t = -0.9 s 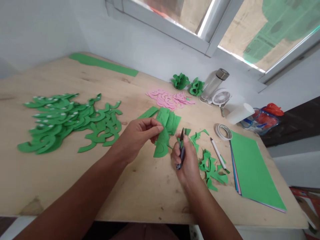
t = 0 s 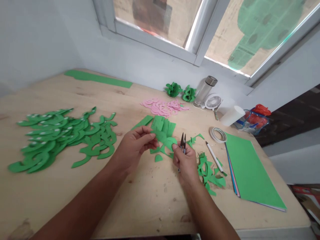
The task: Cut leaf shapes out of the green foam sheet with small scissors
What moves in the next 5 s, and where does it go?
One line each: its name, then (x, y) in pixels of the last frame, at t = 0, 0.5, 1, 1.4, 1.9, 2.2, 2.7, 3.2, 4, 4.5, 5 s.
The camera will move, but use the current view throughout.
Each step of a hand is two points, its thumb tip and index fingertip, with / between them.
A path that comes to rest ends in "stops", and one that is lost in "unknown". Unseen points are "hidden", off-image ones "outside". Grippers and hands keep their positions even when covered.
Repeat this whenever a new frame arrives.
small dark scissors: (182, 146) (182, 146) (176, 152) (171, 155) (170, 154) (170, 154) (170, 155) (170, 155) (170, 155) (170, 156) (173, 155)
left hand: (159, 135)/(152, 135) (167, 144)/(163, 145) (161, 135)/(156, 135) (162, 136)/(156, 136) (163, 137)/(157, 138) (164, 138)/(157, 138) (164, 137)/(158, 138) (165, 137)/(158, 139) (164, 137)/(158, 141) (164, 137)/(158, 141) (167, 141)/(164, 141)
right hand: (171, 143)/(176, 148) (168, 146)/(173, 150) (180, 139)/(169, 147) (173, 142)/(164, 153) (171, 143)/(163, 155) (171, 142)/(163, 155) (171, 142)/(163, 155) (171, 142)/(163, 156) (171, 142)/(163, 156) (169, 143)/(164, 157) (173, 141)/(167, 155)

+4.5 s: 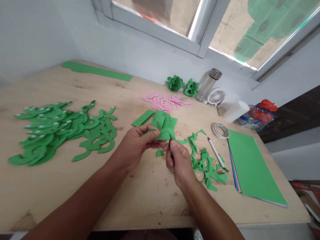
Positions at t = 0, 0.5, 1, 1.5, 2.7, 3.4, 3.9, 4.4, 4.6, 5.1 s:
green foam leaf piece: (163, 134) (165, 133) (162, 133) (158, 134) (154, 134) (155, 132) (155, 132) (156, 131) stops
left hand: (166, 132)/(159, 136) (168, 136)/(165, 136) (173, 139)/(166, 146) (169, 138)/(163, 148) (166, 139)/(160, 150) (165, 140)/(160, 147) (166, 140)/(162, 147) (165, 140)/(163, 144) stops

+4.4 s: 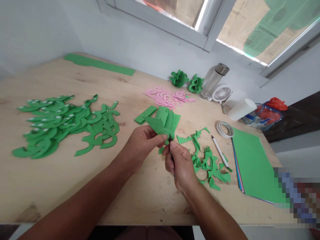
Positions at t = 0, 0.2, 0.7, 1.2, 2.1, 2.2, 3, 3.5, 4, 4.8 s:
green foam leaf piece: (159, 127) (160, 127) (161, 127) (163, 126) (166, 126) (166, 126) (167, 126) stops
left hand: (169, 137)/(167, 141) (170, 138)/(167, 142) (169, 138)/(166, 141) (170, 137)/(164, 142) (168, 137)/(161, 142) (168, 137)/(161, 142) (169, 138)/(162, 141) (169, 137)/(161, 142) (168, 136)/(162, 136) (169, 136)/(162, 138)

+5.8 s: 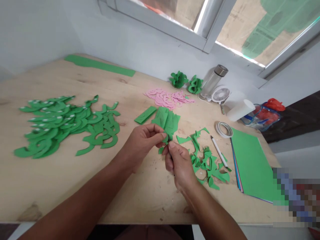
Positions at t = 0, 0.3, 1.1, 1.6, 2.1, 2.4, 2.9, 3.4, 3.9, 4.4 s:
green foam leaf piece: (170, 127) (170, 127) (171, 128) (171, 129) (172, 130) (172, 131) (173, 132) stops

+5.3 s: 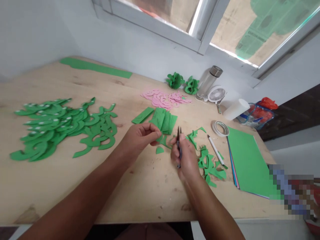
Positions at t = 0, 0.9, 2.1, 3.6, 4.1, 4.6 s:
small dark scissors: (178, 145) (194, 140) (192, 136) (185, 136) (182, 138) (184, 138)
green foam leaf piece: (169, 141) (169, 141) (164, 121) (163, 132) (164, 135) (167, 133)
left hand: (163, 135)/(160, 139) (167, 143)/(169, 143) (157, 134)/(158, 138) (171, 141)/(167, 144) (172, 143)/(166, 145) (171, 140)/(167, 143)
right hand: (181, 131)/(173, 144) (201, 125)/(188, 134) (190, 129)/(185, 134) (177, 135)/(176, 140) (170, 138)/(173, 143) (173, 135)/(176, 141)

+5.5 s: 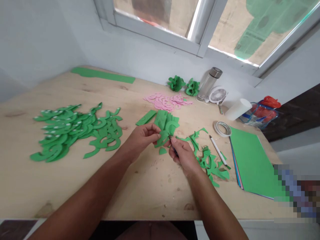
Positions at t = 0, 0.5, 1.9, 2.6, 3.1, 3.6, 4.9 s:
left hand: (164, 137)/(160, 135) (164, 135)/(160, 136) (162, 135)/(159, 136) (163, 135)/(159, 136) (163, 136)/(159, 136) (163, 136)/(159, 136) (162, 130)/(157, 131)

